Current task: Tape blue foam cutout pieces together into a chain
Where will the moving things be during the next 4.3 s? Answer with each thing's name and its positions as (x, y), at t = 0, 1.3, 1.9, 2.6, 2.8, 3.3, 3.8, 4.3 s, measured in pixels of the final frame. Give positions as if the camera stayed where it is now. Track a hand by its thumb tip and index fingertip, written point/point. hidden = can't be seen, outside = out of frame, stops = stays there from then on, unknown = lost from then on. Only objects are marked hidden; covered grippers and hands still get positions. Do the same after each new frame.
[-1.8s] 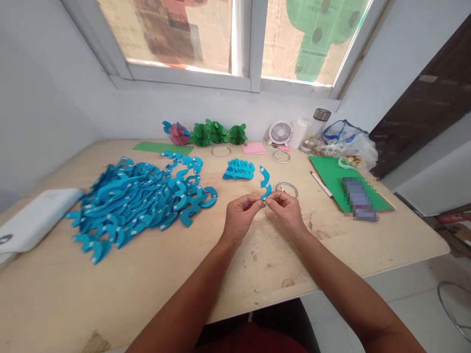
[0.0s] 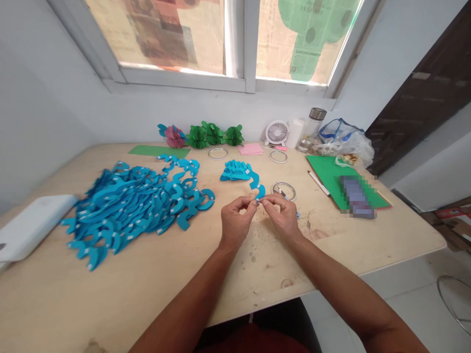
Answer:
blue curved foam cutout: (256, 186) (252, 196) (248, 208) (256, 214) (255, 212) (258, 201) (258, 203) (256, 205)
left hand: (257, 203)/(258, 204) (256, 197)/(252, 193) (254, 201)/(260, 195) (257, 201)/(269, 205) (258, 201)/(269, 202) (262, 203)/(263, 196) (264, 208)/(267, 197) (257, 198)/(262, 198)
right hand: (264, 202)/(258, 206) (263, 205)/(263, 210) (268, 199)/(264, 199) (266, 199)/(265, 201) (267, 198)/(266, 199) (267, 196)/(264, 201) stops

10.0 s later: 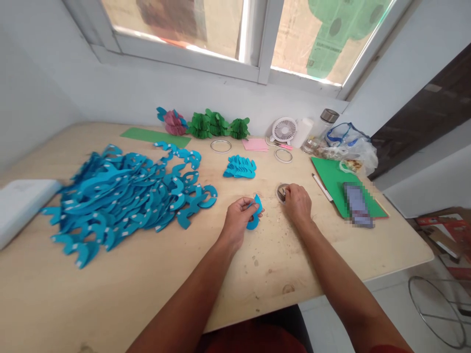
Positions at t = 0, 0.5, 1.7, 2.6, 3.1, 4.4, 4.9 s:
left hand: (262, 205)/(259, 205) (262, 205)/(259, 204) (259, 201)/(257, 200) (257, 201)/(254, 200) (258, 202)/(254, 199) (252, 198)/(252, 199) (253, 198)/(253, 198)
right hand: (288, 192)/(286, 193) (289, 189)/(288, 191) (260, 198)/(255, 197) (263, 200)/(257, 200) (261, 201)/(253, 199) (260, 205)/(253, 196) (261, 205)/(253, 196)

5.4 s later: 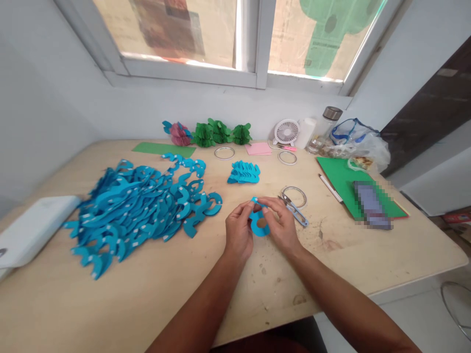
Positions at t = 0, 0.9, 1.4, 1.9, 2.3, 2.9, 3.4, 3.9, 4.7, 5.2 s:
left hand: (256, 204)/(256, 204) (253, 205)/(251, 205) (254, 205)/(253, 206) (264, 208)/(263, 207) (269, 209)/(262, 200) (266, 210)/(262, 206) stops
right hand: (265, 211)/(256, 201) (259, 218)/(250, 204) (263, 214)/(254, 205) (268, 207)/(263, 207) (271, 204)/(269, 207) (292, 193)/(288, 192) (289, 200)/(285, 198) (290, 200)/(284, 199) (289, 198)/(285, 196) (278, 202)/(278, 199)

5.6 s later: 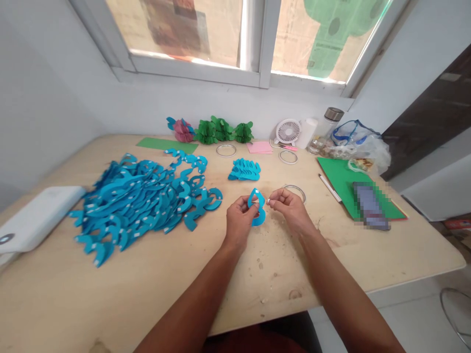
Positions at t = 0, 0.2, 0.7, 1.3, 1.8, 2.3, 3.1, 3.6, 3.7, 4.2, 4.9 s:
right hand: (269, 202)/(272, 200) (264, 204)/(267, 203) (267, 202)/(269, 200) (268, 203)/(266, 198) (266, 204)/(261, 198) (265, 204)/(260, 199) stops

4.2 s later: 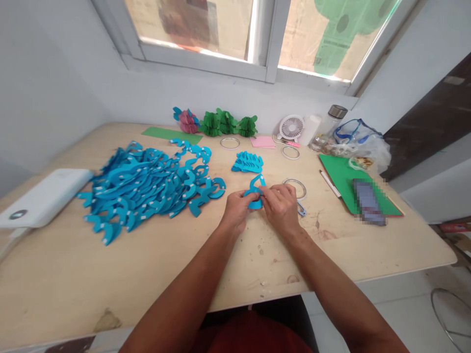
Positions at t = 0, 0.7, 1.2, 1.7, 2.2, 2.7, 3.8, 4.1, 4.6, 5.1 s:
right hand: (265, 196)/(259, 189) (267, 195)/(260, 187) (265, 196)/(261, 186) (269, 196)/(263, 186) (268, 197)/(264, 181) (268, 199)/(266, 174) stops

